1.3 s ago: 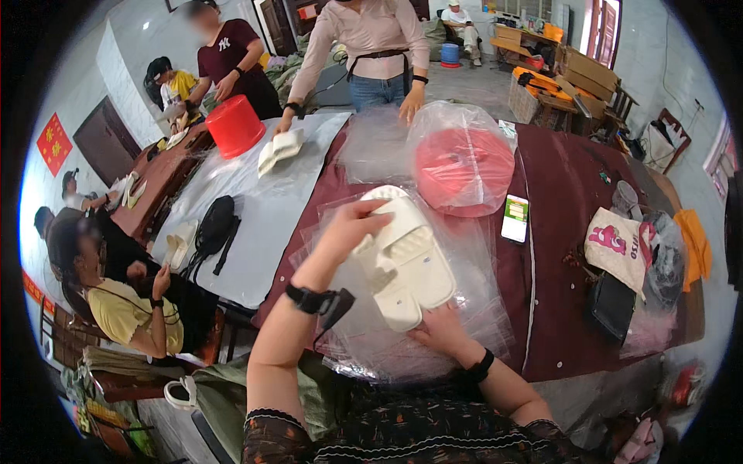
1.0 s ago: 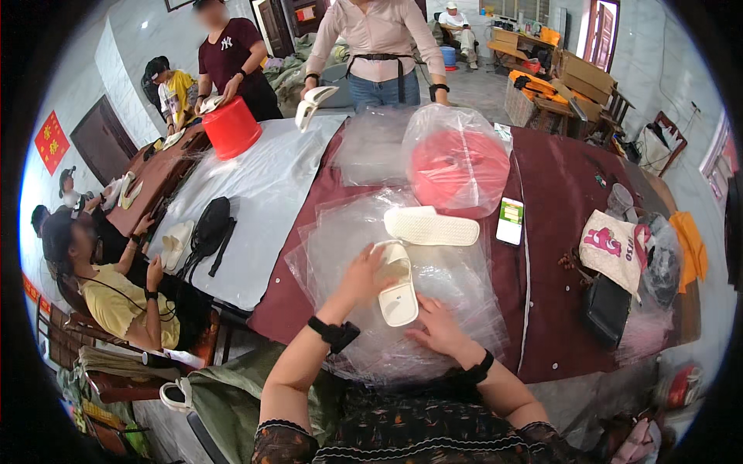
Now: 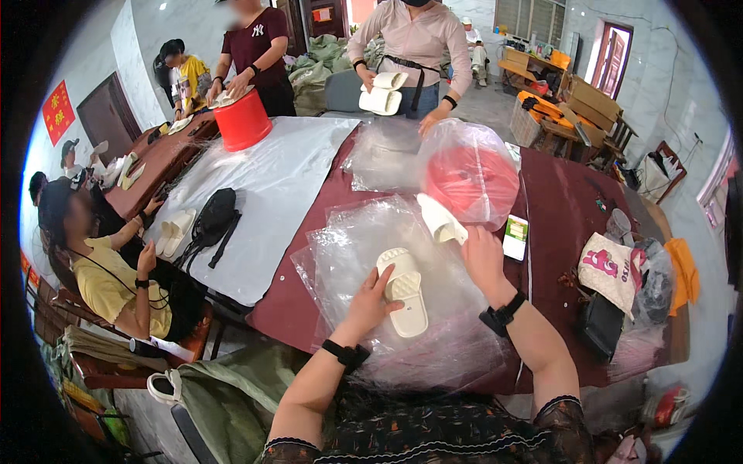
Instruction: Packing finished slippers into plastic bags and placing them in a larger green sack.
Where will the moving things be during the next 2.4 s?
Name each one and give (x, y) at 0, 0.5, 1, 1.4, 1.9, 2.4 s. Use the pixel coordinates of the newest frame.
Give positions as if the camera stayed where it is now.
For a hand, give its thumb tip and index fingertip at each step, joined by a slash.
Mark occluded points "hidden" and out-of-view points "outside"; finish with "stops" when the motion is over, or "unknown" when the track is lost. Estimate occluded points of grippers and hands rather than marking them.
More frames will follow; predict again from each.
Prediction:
cream slide slipper: (403, 292) (402, 292) (403, 284) (441, 275) (447, 358) (422, 351)
cream slide slipper: (443, 220) (437, 274) (437, 263) (465, 249) (470, 312) (443, 312)
left hand: (402, 306)/(392, 266) (402, 305)/(390, 266) (397, 333)/(385, 293) (391, 335)/(383, 307) (379, 299)/(377, 295) (379, 325)/(372, 290)
right hand: (464, 248)/(468, 229) (448, 290)/(455, 276) (413, 275)/(425, 276) (454, 262)/(462, 273) (469, 339)/(469, 332) (425, 333)/(437, 334)

